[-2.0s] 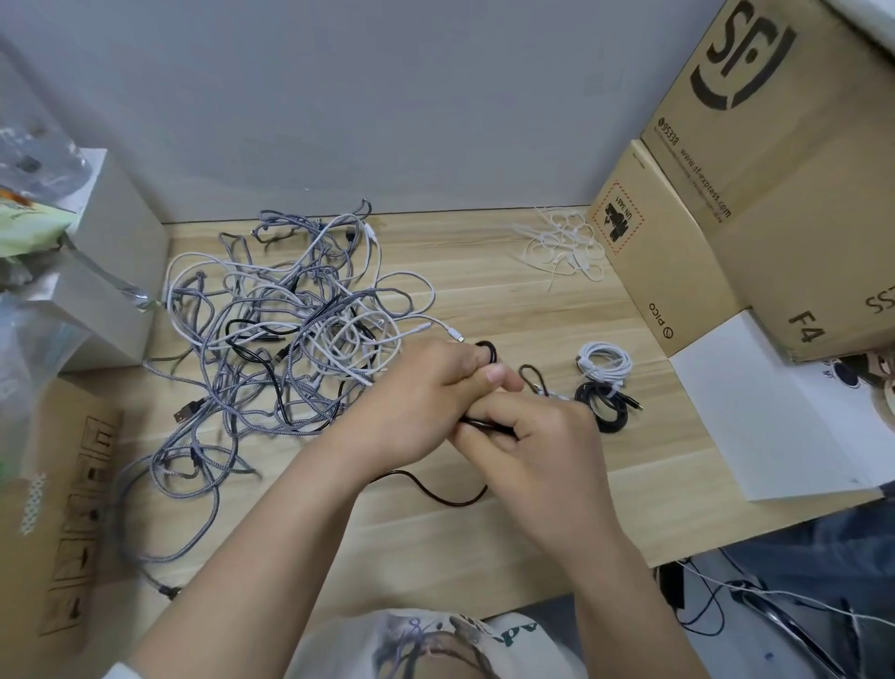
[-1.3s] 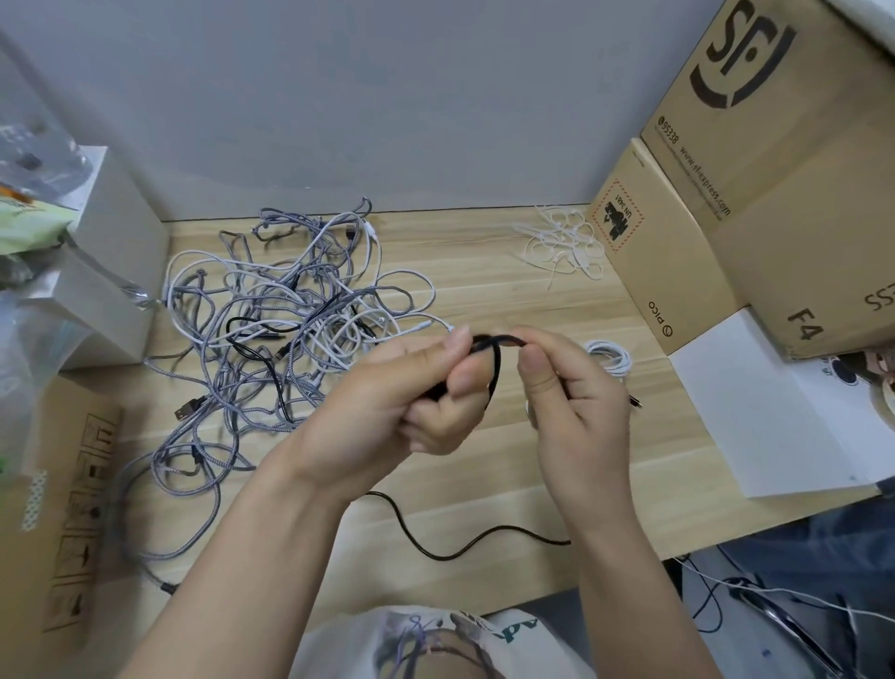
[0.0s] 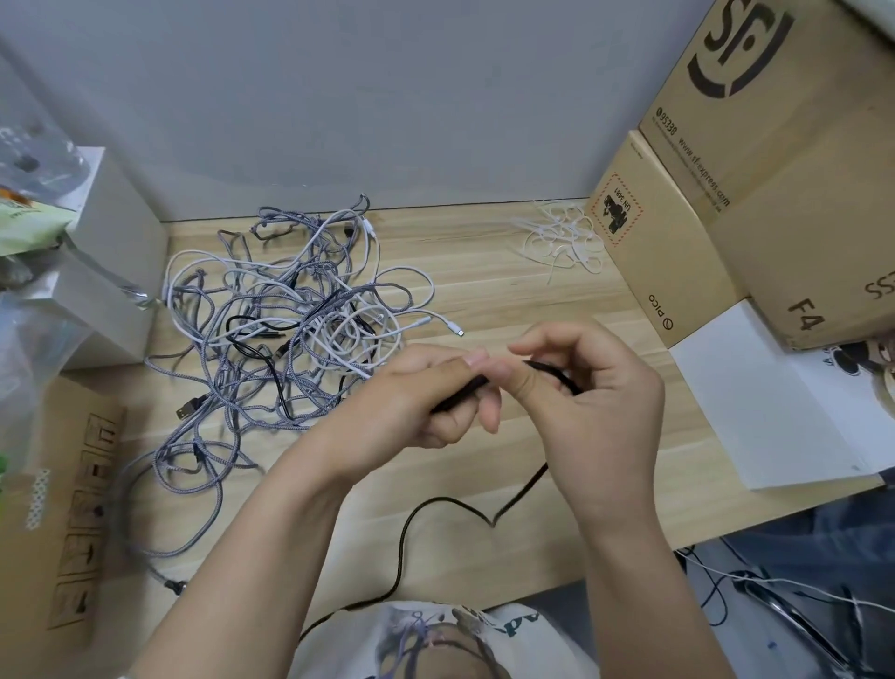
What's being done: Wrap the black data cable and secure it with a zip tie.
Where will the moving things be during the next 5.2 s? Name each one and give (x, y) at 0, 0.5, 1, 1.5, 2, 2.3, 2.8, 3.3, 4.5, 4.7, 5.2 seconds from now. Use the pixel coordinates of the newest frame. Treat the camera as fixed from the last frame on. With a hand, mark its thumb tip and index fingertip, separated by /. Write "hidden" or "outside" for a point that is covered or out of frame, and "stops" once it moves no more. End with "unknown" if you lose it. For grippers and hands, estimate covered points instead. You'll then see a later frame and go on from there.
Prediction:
black data cable: (478, 385) (441, 313) (419, 327) (449, 321) (468, 398) (471, 376) (439, 340) (473, 387) (439, 350) (460, 392) (492, 402)
left hand: (486, 349)/(496, 420) (435, 265)/(489, 268) (421, 279)/(439, 249) (478, 335)/(487, 267) (496, 356)/(511, 425) (466, 331)/(498, 377) (454, 317)/(477, 296) (471, 342)/(496, 428) (458, 342)/(477, 311) (476, 361)/(501, 402) (504, 355)/(489, 444)
right hand: (478, 360)/(506, 361) (448, 375)/(421, 385) (424, 408)/(412, 403) (456, 400)/(456, 395) (475, 367)/(520, 374) (502, 341)/(493, 384) (436, 417)/(450, 443) (465, 393)/(494, 387) (438, 433)/(468, 447) (450, 419)/(445, 404) (528, 330)/(470, 394)

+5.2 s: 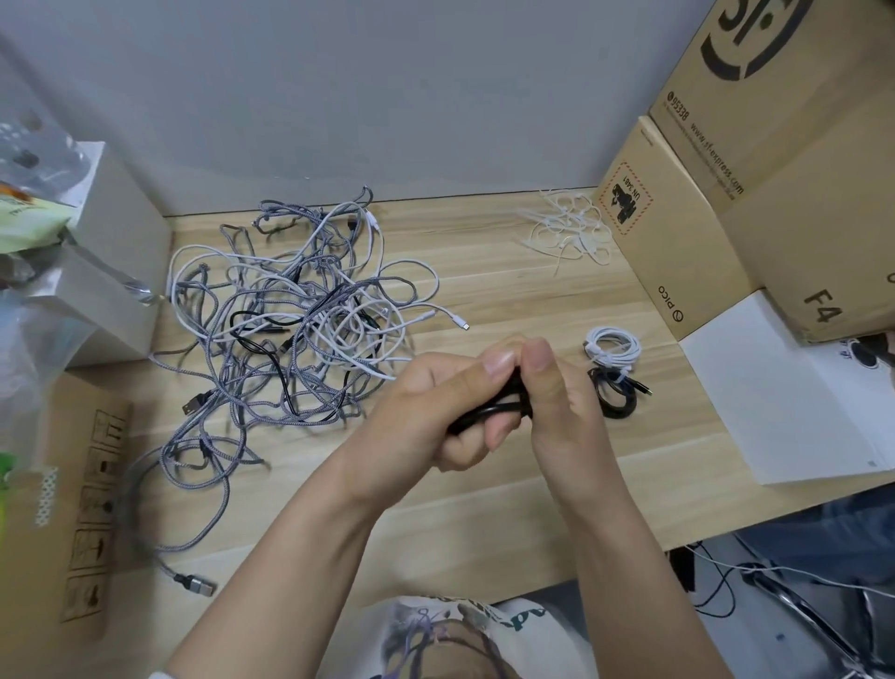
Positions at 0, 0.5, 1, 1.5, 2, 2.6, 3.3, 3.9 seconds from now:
black data cable: (496, 400) (508, 368) (504, 254) (483, 258) (470, 297) (459, 333) (462, 332) (462, 369)
translucent white zip tie: hidden hidden (552, 205) (558, 265) (569, 265) (563, 298) (543, 267) (463, 361)
curled white zip tie: hidden hidden hidden hidden (593, 232) (583, 274) (582, 312) (582, 312)
left hand: (509, 351)/(493, 444) (525, 317)/(534, 371) (494, 240)/(498, 272) (470, 248)/(481, 274) (448, 267)/(456, 306) (439, 295)/(448, 331) (446, 297)/(456, 330) (436, 317)/(487, 368)
right hand: (534, 327)/(474, 391) (507, 294)/(512, 362) (533, 207)/(533, 215) (560, 260)/(563, 251) (560, 274)/(566, 265) (547, 330)/(557, 316) (564, 264)/(549, 278) (491, 378)/(482, 365)

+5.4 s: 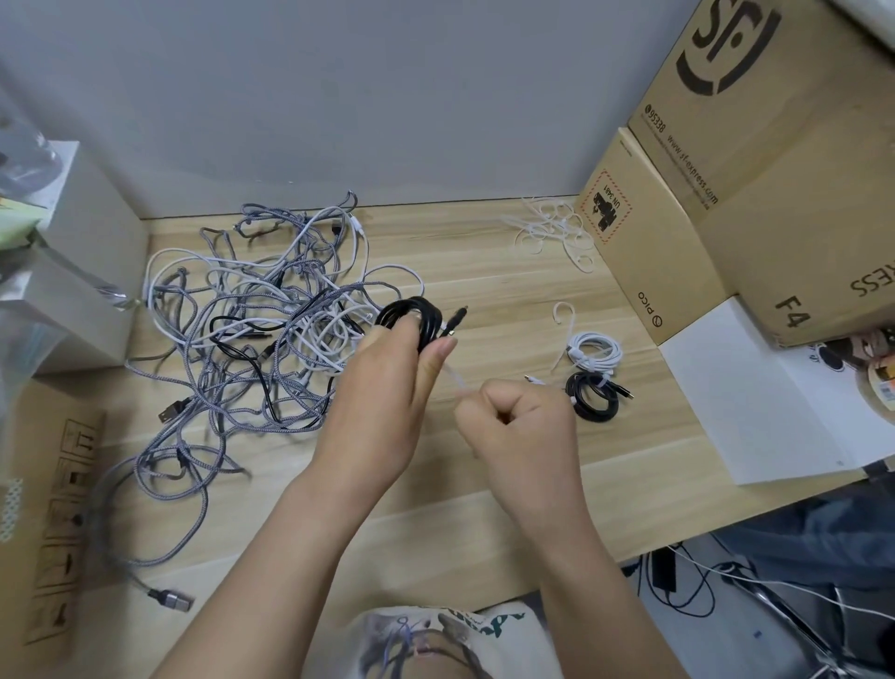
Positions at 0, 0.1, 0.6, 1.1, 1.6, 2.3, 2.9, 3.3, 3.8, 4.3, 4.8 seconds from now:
black data cable: (413, 325) (414, 323) (441, 335) (461, 357) (453, 348) (447, 359) (465, 374) (455, 360) (455, 356) (449, 363) (495, 417)
translucent white zip tie: (456, 378) (447, 383) (449, 360) (460, 359) (452, 362) (410, 309) (492, 319) (470, 357) (465, 362) (461, 359) (512, 454)
left hand: (455, 338)/(420, 370) (452, 339)/(418, 369) (460, 340)/(436, 373) (472, 345)/(462, 376) (462, 331)/(457, 382) (459, 344)/(470, 388) (489, 366)/(480, 418) (473, 348)/(455, 392) (475, 346)/(461, 396) (478, 359)/(469, 396) (509, 415)/(510, 450)
right hand: (461, 410)/(504, 445) (446, 401)/(493, 447) (454, 365)/(477, 436) (467, 360)/(490, 412) (445, 373)/(459, 419) (439, 376)/(454, 313) (498, 333)/(502, 396) (486, 357)/(521, 421) (481, 368)/(515, 423) (470, 355)/(489, 406) (461, 369)/(455, 394)

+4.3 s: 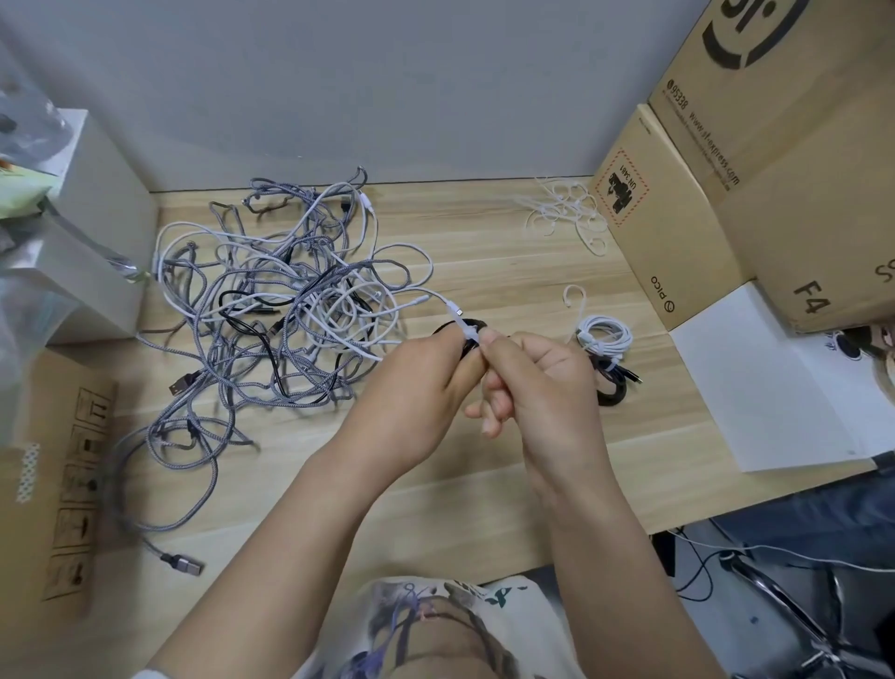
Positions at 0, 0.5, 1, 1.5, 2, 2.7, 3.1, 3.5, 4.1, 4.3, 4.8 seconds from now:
black data cable: (459, 340) (504, 394) (532, 431) (491, 437) (466, 408) (495, 423) (496, 397) (492, 356) (479, 381) (484, 390) (503, 365)
translucent white zip tie: (471, 336) (520, 432) (521, 384) (495, 392) (468, 307) (564, 296) (544, 299) (614, 304) (608, 348) (571, 360) (527, 377)
left hand: (488, 336)/(478, 374) (518, 393)/(518, 427) (539, 375)/(511, 445) (515, 441)/(484, 459) (476, 408)/(475, 420) (522, 360)/(498, 404) (519, 341)/(500, 392) (502, 316)/(486, 361) (505, 344)/(505, 380) (519, 370)/(514, 392) (498, 376)/(525, 396)
right hand: (480, 332)/(498, 383) (470, 346)/(464, 371) (488, 298)/(479, 327) (521, 248)/(509, 286) (459, 327)/(462, 375) (570, 315)/(543, 377) (555, 333)/(523, 393) (592, 326)/(567, 396) (649, 286)/(617, 376) (594, 314)/(643, 389) (578, 347)/(613, 388)

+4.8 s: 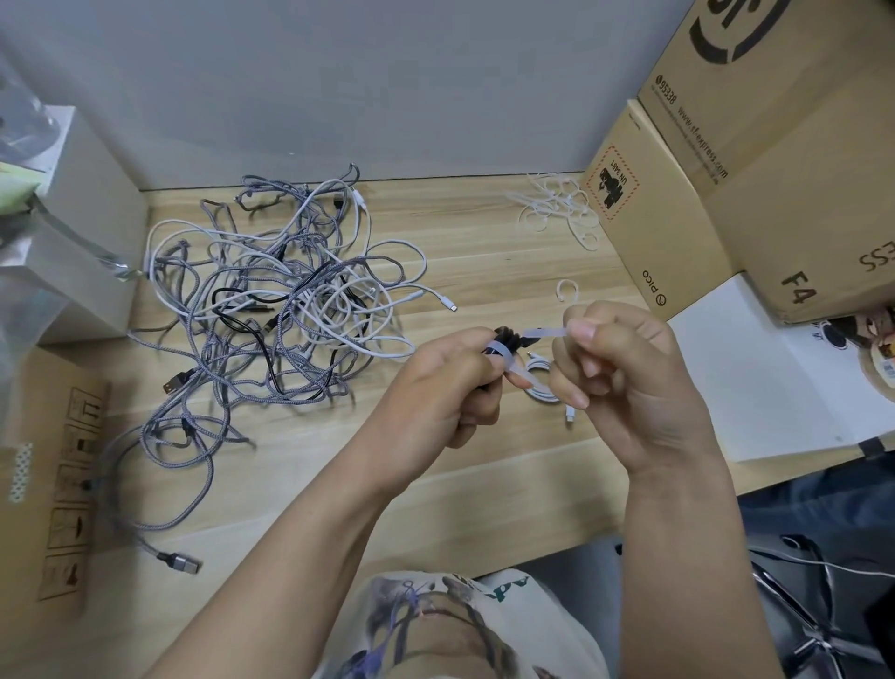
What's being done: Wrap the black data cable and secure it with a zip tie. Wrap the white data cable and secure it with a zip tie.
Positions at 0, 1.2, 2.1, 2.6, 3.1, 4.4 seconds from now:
black data cable: (498, 353) (481, 376) (478, 395) (496, 402) (512, 408) (564, 395)
translucent white zip tie: (522, 364) (487, 374) hidden hidden (509, 391) (558, 380)
left hand: (493, 364)/(520, 384) (501, 413)/(506, 400) (499, 424)/(484, 422) unknown
right hand: (571, 333)/(606, 373) (501, 357)/(532, 395) (456, 359)/(462, 368) (407, 329)/(404, 339) (494, 396)/(486, 368) (549, 396)/(555, 374)

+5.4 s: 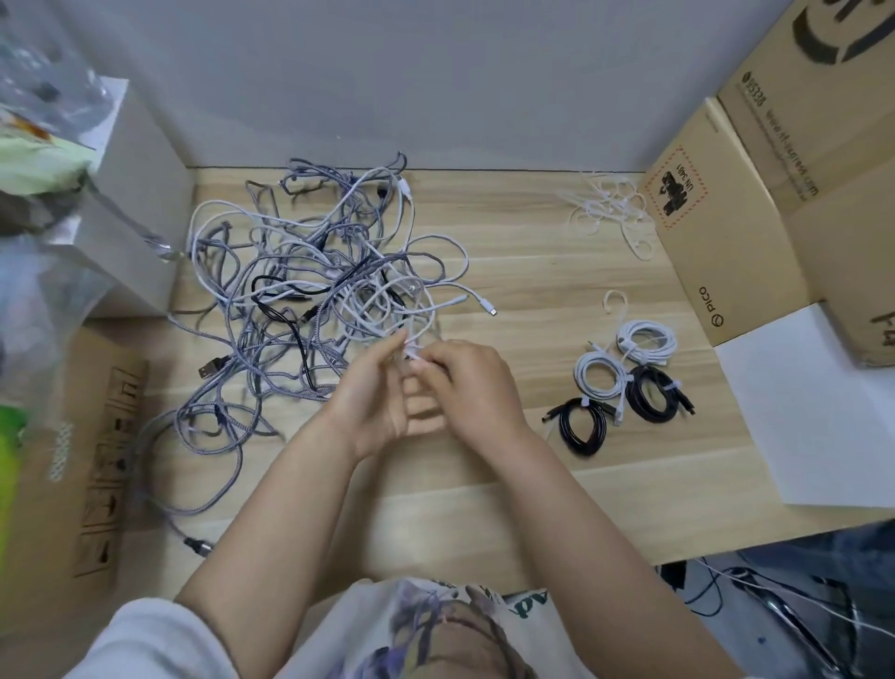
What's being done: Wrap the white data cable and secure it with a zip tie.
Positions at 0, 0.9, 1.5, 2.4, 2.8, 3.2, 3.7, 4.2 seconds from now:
white data cable: (406, 336) (414, 348) (405, 319) (421, 375) (443, 365) (461, 398) (504, 382) (486, 380)
left hand: (417, 332)/(445, 363) (406, 274)/(416, 277) (390, 292)/(395, 296) (437, 259)/(488, 290) (437, 292)/(445, 311) (442, 314)/(451, 342) (475, 344)/(457, 363) (487, 287)/(518, 301)
right hand: (415, 358)/(417, 367) (394, 348)/(413, 323) (413, 308)/(415, 341) (400, 315)/(409, 363) (435, 353)/(443, 373) (453, 385)/(460, 397) (485, 344)/(485, 368) (475, 349)/(472, 388)

